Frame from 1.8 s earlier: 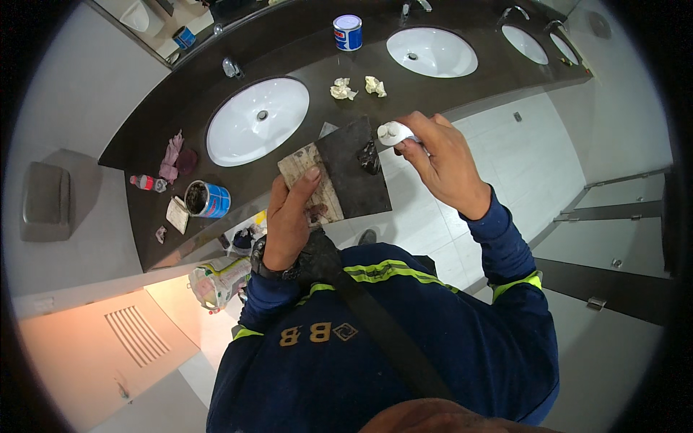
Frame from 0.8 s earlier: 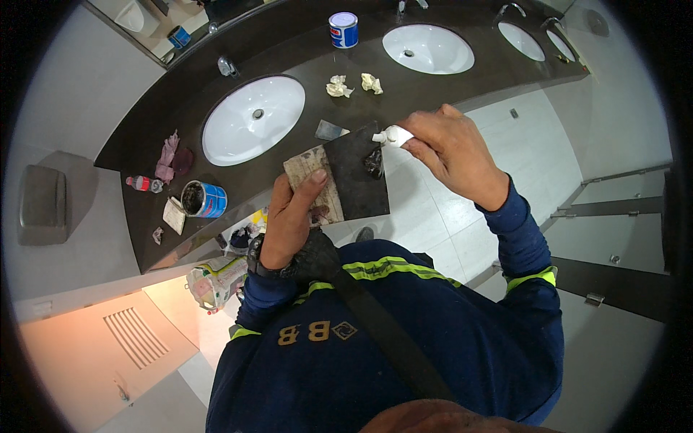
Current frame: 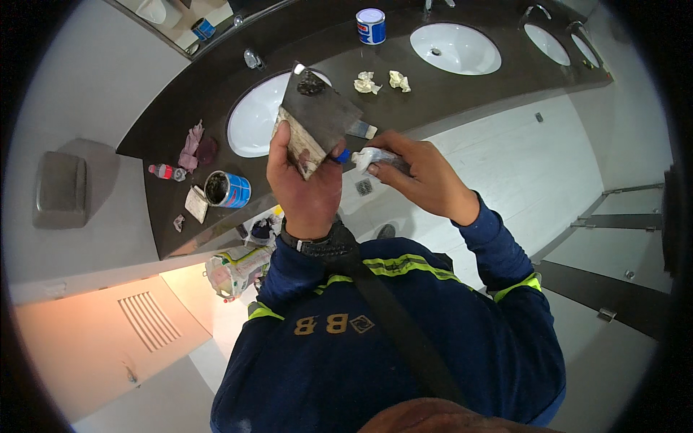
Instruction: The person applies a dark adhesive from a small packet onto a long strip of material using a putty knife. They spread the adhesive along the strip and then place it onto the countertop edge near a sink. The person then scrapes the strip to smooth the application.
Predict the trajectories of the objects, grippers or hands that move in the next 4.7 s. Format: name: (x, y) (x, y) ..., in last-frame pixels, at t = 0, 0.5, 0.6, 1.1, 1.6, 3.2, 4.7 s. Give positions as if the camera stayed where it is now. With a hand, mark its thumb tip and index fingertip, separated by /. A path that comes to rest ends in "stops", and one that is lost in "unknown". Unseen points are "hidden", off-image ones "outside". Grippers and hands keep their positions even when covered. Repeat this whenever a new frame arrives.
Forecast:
wide scraper with wooden handle: (313, 119) (354, 144) (355, 143) (359, 151) (341, 148) (310, 121) (286, 98)
white hardener tube: (378, 160) (382, 184) (379, 185) (391, 201) (374, 193) (358, 167) (322, 143)
small blue tube cap: (343, 156) hidden hidden hidden (353, 187) (329, 159) hidden
left hand: (277, 130)/(298, 109) (331, 149)/(327, 130) (331, 155)/(334, 133) (327, 151)/(340, 138) (310, 155)/(322, 141) (277, 132)/(285, 122) (264, 100)/(266, 94)
right hand: (374, 170)/(371, 150) (372, 197)/(362, 165) (377, 188)/(369, 179) (382, 179)/(373, 185) (375, 200)/(366, 187) (357, 188)/(355, 159) (369, 141)/(378, 131)

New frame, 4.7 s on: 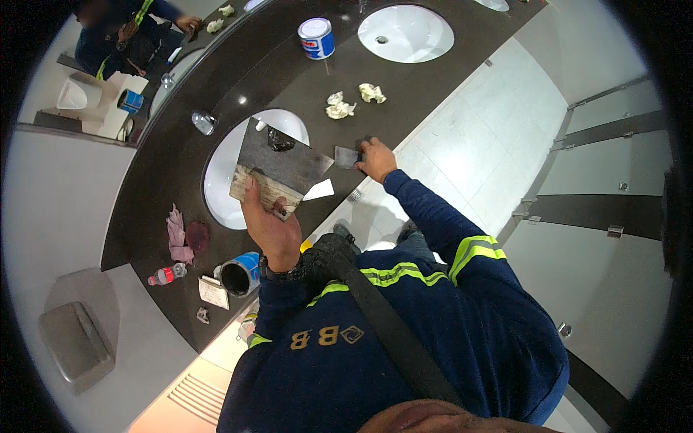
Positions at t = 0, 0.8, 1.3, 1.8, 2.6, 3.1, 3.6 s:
wide scraper with wooden handle: (277, 170) (563, 100) (589, 94) (583, 54) (602, 50) (598, 40) (596, 33)
small metal putty knife: (349, 158) (587, 136) (613, 97) (601, 61) (617, 62) (609, 47) (605, 37)
left hand: (256, 185)/(251, 171) (562, 103)/(551, 94) (586, 90)/(590, 85) (578, 42)/(580, 47) (601, 44)/(600, 49) (598, 36)/(597, 41) (593, 25)/(593, 28)
right hand: (358, 164)/(363, 149) (590, 141)/(582, 143) (616, 105)/(609, 105) (600, 77)/(599, 64) (617, 73)/(615, 63) (611, 57)/(609, 49) (606, 45)/(604, 39)

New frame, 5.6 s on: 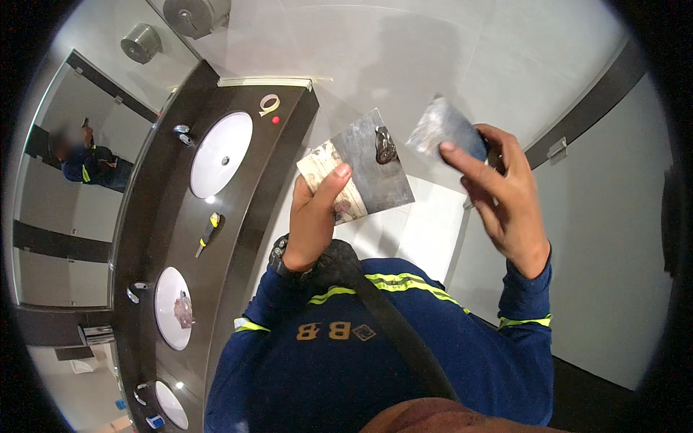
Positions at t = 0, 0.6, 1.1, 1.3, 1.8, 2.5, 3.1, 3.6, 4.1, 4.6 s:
wide scraper with wooden handle: (356, 170) (369, 160) (361, 158) (345, 149) (365, 170) (351, 165) (344, 166) (354, 161) (355, 160) (352, 148)
small metal putty knife: (449, 134) (428, 126) (411, 135) (433, 121) (404, 135) (392, 160) (422, 135) (396, 137) (405, 143) (403, 156)
left hand: (341, 166)/(346, 154) (362, 152)/(374, 154) (346, 152)/(354, 140) (331, 149)/(340, 150) (369, 175)/(366, 140) (334, 172)/(340, 146) (334, 162)/(346, 157) (350, 160)/(362, 160) (339, 153)/(349, 145) (352, 160)/(348, 125)
right hand: (466, 179)/(439, 149) (452, 167)/(421, 142) (427, 161)/(408, 136) (448, 135)/(435, 117) (421, 133)/(408, 134) (411, 199)/(391, 162) (452, 175)/(411, 146) (426, 176)/(397, 150) (416, 168)/(398, 140) (417, 157)/(409, 162)

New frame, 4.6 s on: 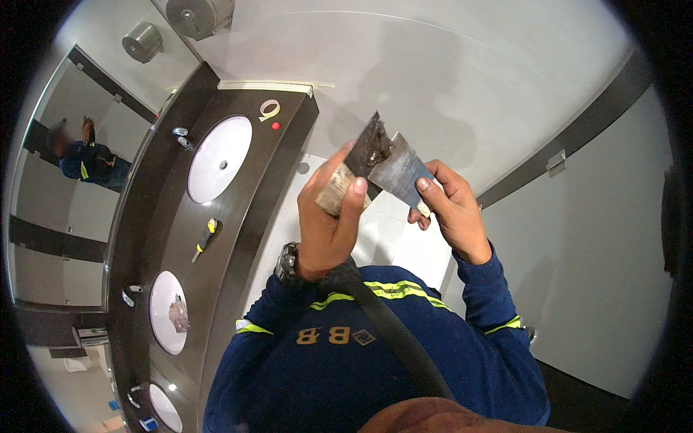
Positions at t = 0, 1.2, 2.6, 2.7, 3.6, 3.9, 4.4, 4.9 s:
wide scraper with wooden handle: (356, 168) (374, 199) (353, 184) (345, 172) (372, 189) (372, 179) (369, 176) (348, 174)
small metal putty knife: (405, 175) (422, 158) (402, 161) (423, 146) (419, 159) (437, 145) (408, 155) (411, 146)
left hand: (356, 180)/(352, 144) (356, 200)/(360, 187) (334, 179)/(338, 169) (330, 174)/(329, 164) (371, 204)/(369, 166) (363, 182)/(364, 172) (353, 172)/(359, 159) (339, 169)/(347, 173)
right hand: (419, 177)/(410, 181) (435, 190)/(414, 157) (421, 185)/(404, 154) (437, 169)/(427, 145) (435, 156)/(424, 159) (453, 168)/(448, 138) (425, 189)/(407, 157) (446, 178)/(411, 159)

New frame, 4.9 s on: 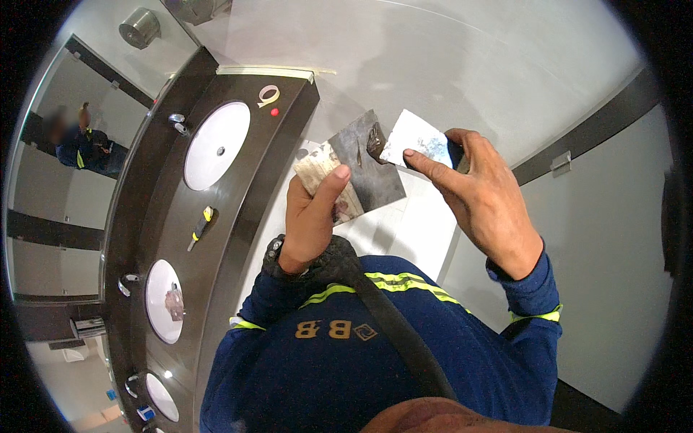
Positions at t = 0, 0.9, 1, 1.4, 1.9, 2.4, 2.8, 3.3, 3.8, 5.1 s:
wide scraper with wooden handle: (351, 170) (358, 171) (358, 175) (347, 154) (375, 192) (375, 175) (368, 168) (367, 166) (373, 165) (371, 162)
small metal putty knife: (420, 143) (405, 146) (407, 154) (412, 170) (445, 140) (418, 163) (448, 134) (431, 134) (411, 147) (424, 143)
left hand: (342, 165)/(350, 168) (341, 167)/(350, 147) (336, 173)/(343, 155) (333, 157)/(347, 137) (364, 193)/(366, 164) (358, 165)/(372, 151) (352, 166)/(358, 157) (363, 161)/(368, 168) (355, 159)/(361, 151) (352, 154)/(360, 145)
right hand: (454, 179)/(419, 157) (419, 179)/(402, 145) (422, 174)/(404, 147) (433, 172)/(421, 171) (472, 155)/(452, 143) (438, 198)/(417, 165) (467, 172)/(442, 142) (461, 179)/(426, 155) (429, 183)/(413, 152) (446, 178)/(426, 143)

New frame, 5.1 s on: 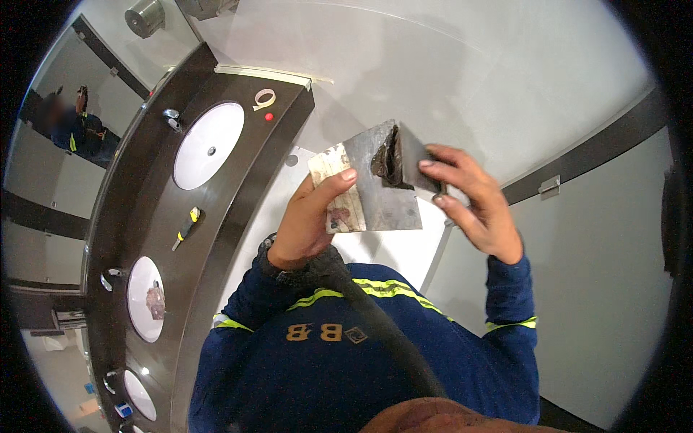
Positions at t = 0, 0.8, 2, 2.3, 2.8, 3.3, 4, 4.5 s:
wide scraper with wooden handle: (365, 180) (351, 171) (230, 108) (239, 111) (210, 104) (210, 102) (209, 101) (215, 99)
small metal putty knife: (419, 165) (436, 149) (272, 71) (256, 52) (257, 25) (272, 22) (268, 27) (263, 27)
left hand: (347, 171)/(355, 161) (339, 164)/(342, 153) (221, 107)/(226, 108) (229, 115)/(235, 113) (199, 107)/(211, 103) (200, 102)/(211, 99) (200, 102)/(209, 96) (217, 106)/(213, 94)
right hand: (437, 200)/(421, 166) (472, 171)/(431, 153) (280, 76)/(274, 69) (264, 43)/(257, 50) (259, 17)/(255, 25) (273, 14)/(270, 18) (265, 21)/(265, 22) (262, 18)/(260, 23)

